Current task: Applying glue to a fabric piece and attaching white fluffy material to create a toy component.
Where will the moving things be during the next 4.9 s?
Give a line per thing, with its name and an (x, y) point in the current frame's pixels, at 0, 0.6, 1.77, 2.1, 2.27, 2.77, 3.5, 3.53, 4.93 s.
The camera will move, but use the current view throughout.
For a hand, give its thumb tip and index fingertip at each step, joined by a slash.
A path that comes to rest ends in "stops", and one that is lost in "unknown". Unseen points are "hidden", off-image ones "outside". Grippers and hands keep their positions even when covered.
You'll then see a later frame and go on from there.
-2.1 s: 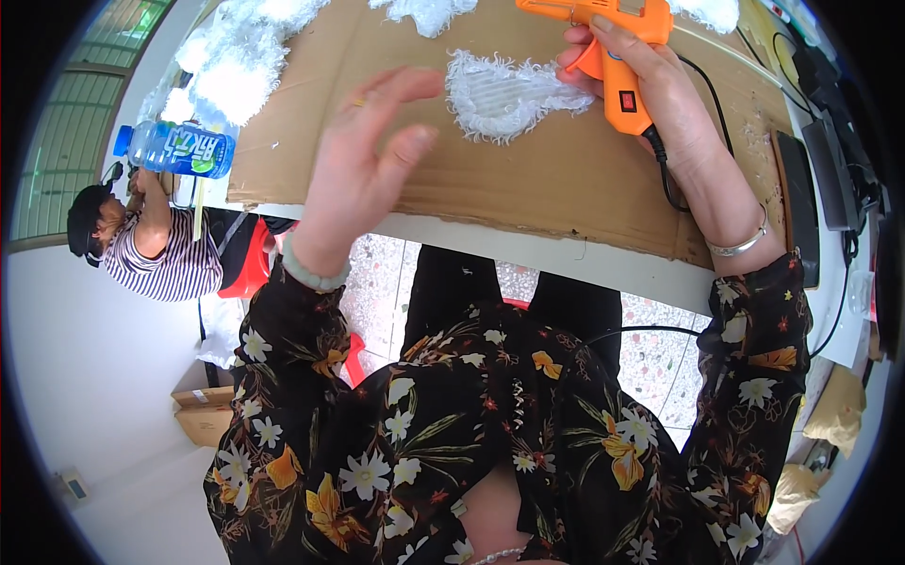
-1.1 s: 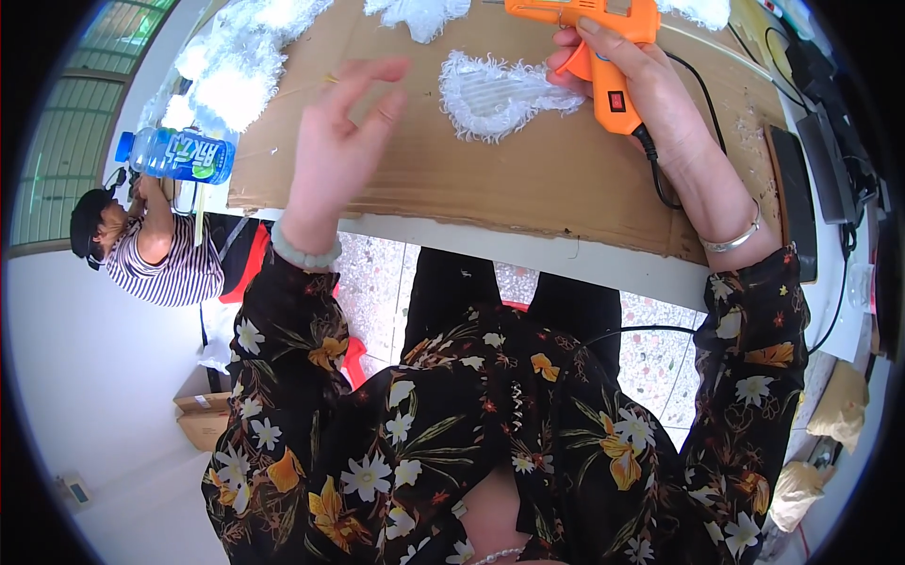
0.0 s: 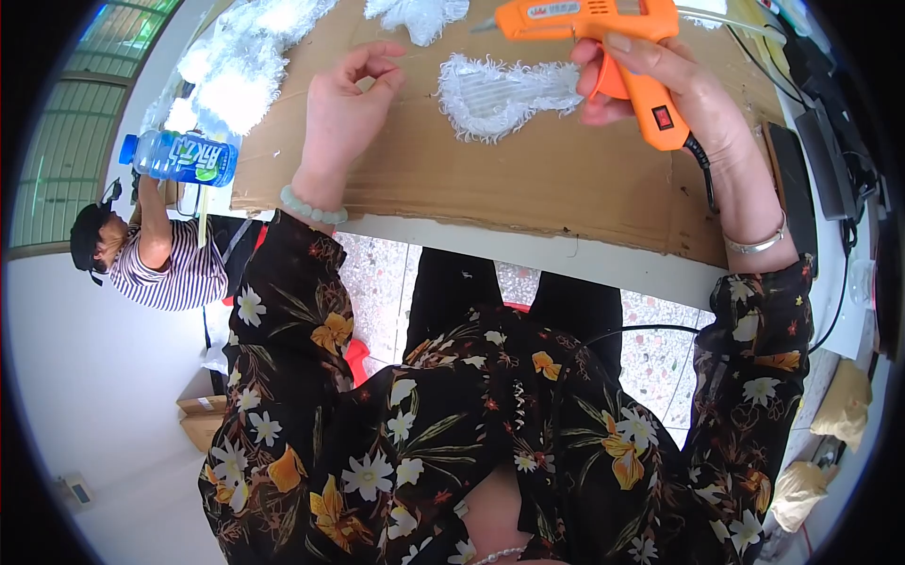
orange hot glue gun: (622, 40) (573, 62) (569, 58) (568, 58) (572, 59) (613, 34) (619, 37) (619, 36) (606, 39)
left hand: (395, 66)/(397, 56) (436, 101)/(448, 66) (447, 105)/(453, 71) (448, 107)/(451, 71) (446, 107)/(449, 72) (448, 107)/(458, 70) (449, 106)/(479, 69) (449, 107)/(480, 73) (402, 119)/(439, 94)
right hand: (613, 29)/(577, 40) (547, 79)/(538, 74) (544, 86)/(547, 91) (544, 87)/(549, 85) (551, 91)/(554, 87) (597, 40)/(581, 55) (617, 23)/(583, 34) (614, 23)/(580, 35) (591, 28)/(566, 45)

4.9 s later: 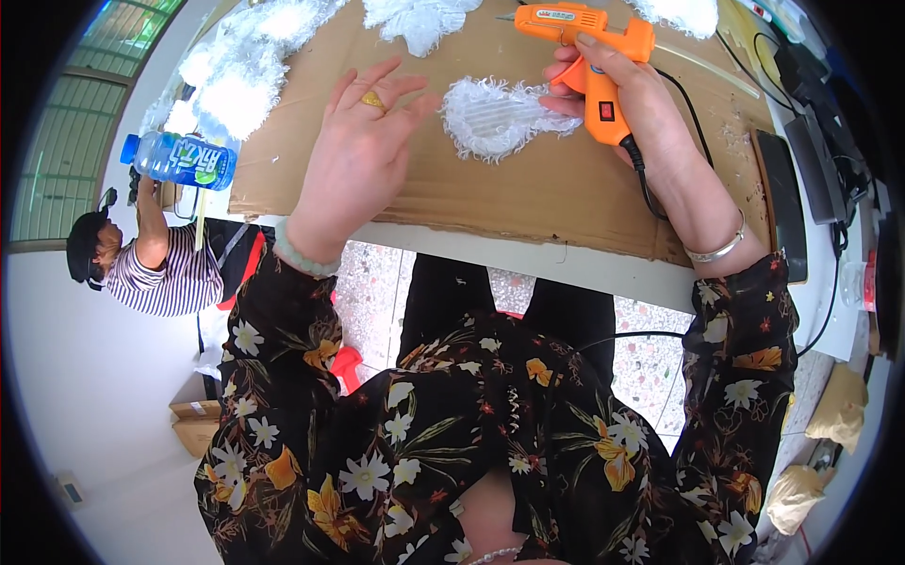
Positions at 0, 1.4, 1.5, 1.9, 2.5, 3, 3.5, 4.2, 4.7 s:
orange hot glue gun: (600, 51) (604, 51) (614, 46) (654, 56) (655, 39) (753, 47) (738, 38) (733, 39) (720, 36)
white fluffy fabric piece: (502, 116) (502, 116) (502, 116) (502, 116) (502, 116) (517, 120) (467, 42) (312, 25) hidden
left hand: (400, 128)/(437, 104) (465, 73)/(465, 64) (454, 47)/(454, 39) (522, 155)/(516, 139) (498, 62)/(490, 47) (532, 117)/(514, 86) (474, 25)/(466, 29) (294, 11)/(293, 11) (132, 56)/(139, 48)
right hand: (585, 41)/(560, 57) (588, 38)/(563, 54) (600, 30)/(570, 45) (660, 14)/(629, 17) (650, 8)/(622, 13) (774, 25)/(745, 8) (753, 30)/(724, 10) (740, 26)/(712, 16) (733, 28)/(703, 18)

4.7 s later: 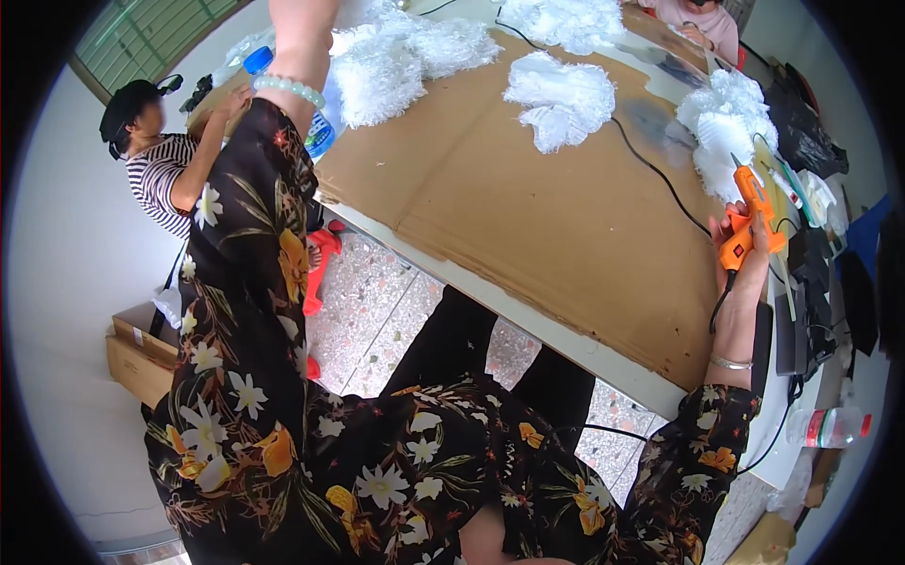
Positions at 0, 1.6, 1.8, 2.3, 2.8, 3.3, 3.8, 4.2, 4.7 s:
orange hot glue gun: (749, 219) (725, 192) (639, 224) (637, 268) (641, 277) stops
left hand: outside (570, 137)/(574, 150) (584, 120)/(590, 143) (615, 134)/(606, 163) (620, 141)/(618, 177) (626, 139)/(615, 177) (627, 135)/(623, 183) (578, 95)/(629, 173) (611, 132)/(616, 180)
right hand: (760, 214)/(742, 202) (714, 198)/(702, 188) (649, 242)/(659, 217) (652, 298)/(654, 247) (626, 167)/(627, 151) (632, 161)/(622, 160) (658, 160)/(649, 165) (704, 148)/(714, 127) (645, 155)/(641, 152)

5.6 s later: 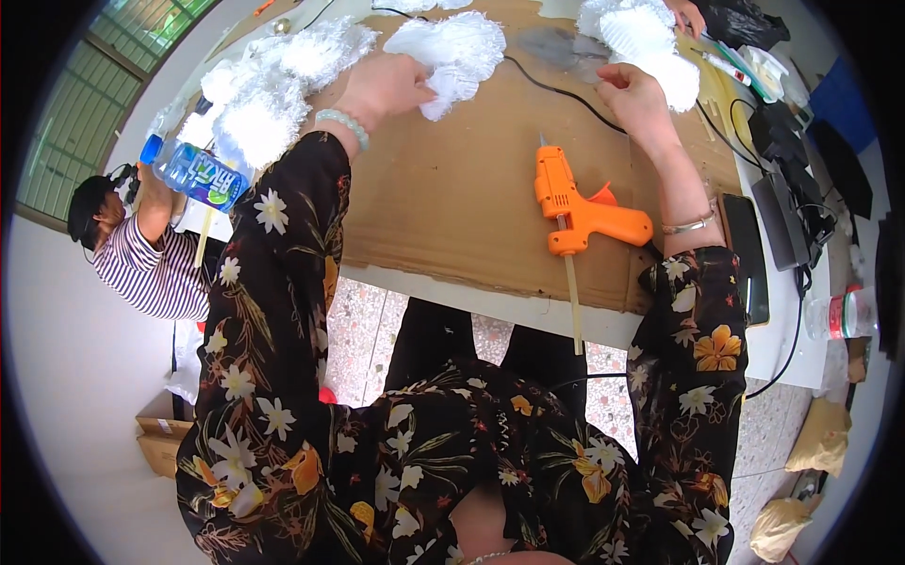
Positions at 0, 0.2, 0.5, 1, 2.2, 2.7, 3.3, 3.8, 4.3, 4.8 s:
white fluffy fabric piece: (450, 71) (447, 48) (494, 68) (517, 106) (431, 184) (453, 171) (453, 174) (457, 169) (438, 166) (438, 166)
left hand: (425, 83)/(409, 72) (414, 49)/(419, 37) (465, 55)/(483, 38) (459, 107)/(469, 93) (399, 173)/(391, 150) (445, 201)/(458, 193) (446, 195)/(455, 166) (467, 213)/(470, 152) (493, 240)/(512, 173) (491, 236)/(514, 172)
right hand: (600, 83)/(604, 68) (571, 71)/(576, 52) (522, 76)/(525, 49) (559, 72)/(552, 63) (500, 143)/(487, 134) (519, 150)/(490, 146) (507, 155)/(487, 160) (597, 48)/(575, 39) (534, 62)/(563, 66) (571, 45)/(577, 50)

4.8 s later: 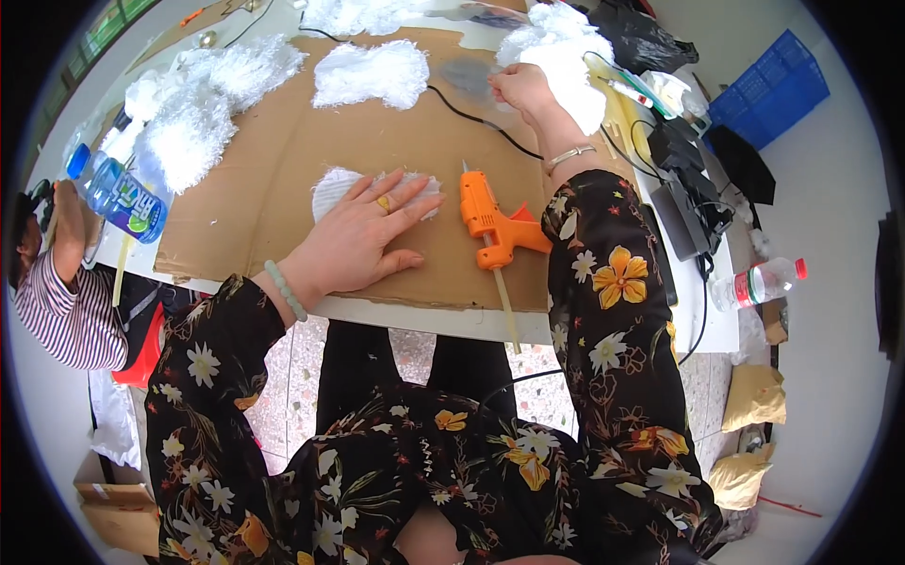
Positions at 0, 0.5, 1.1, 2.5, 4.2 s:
clear plastic sheet: (481, 79) (460, 75) (408, 193) (387, 179) (368, 187)
left hand: (414, 260)/(435, 199) (394, 249)/(412, 181) (362, 190)/(374, 196) (287, 201)/(286, 188) (292, 193)/(298, 185)
right hand: (485, 77)/(490, 82) (489, 56)/(482, 46) (412, 182)/(381, 138) (450, 133)/(445, 130) (416, 155)/(414, 158)

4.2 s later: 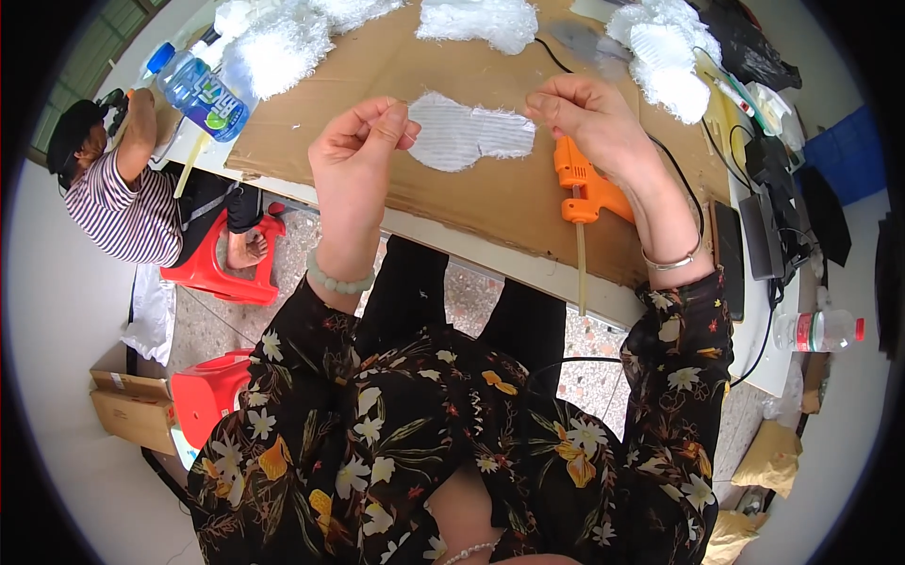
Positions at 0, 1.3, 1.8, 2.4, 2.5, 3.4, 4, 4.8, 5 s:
clear plastic sheet: (471, 127) (479, 143) (464, 134) (464, 134) (464, 134) (461, 132) (466, 136) (461, 130) (464, 127)
left hand: (394, 109)/(401, 104) (433, 134)/(433, 128) (395, 85)/(393, 68) (417, 107)/(416, 92) (414, 108)/(413, 92) (417, 119)/(417, 99) (441, 136)/(443, 120) (444, 164)/(452, 153) (444, 162)/(452, 150)
right hand: (531, 102)/(527, 105) (528, 125)/(516, 120) (566, 72)/(548, 63) (558, 96)/(537, 87) (549, 107)/(531, 102) (546, 136)/(520, 137) (544, 142)/(521, 144) (524, 156)/(500, 154) (564, 138)/(539, 124)

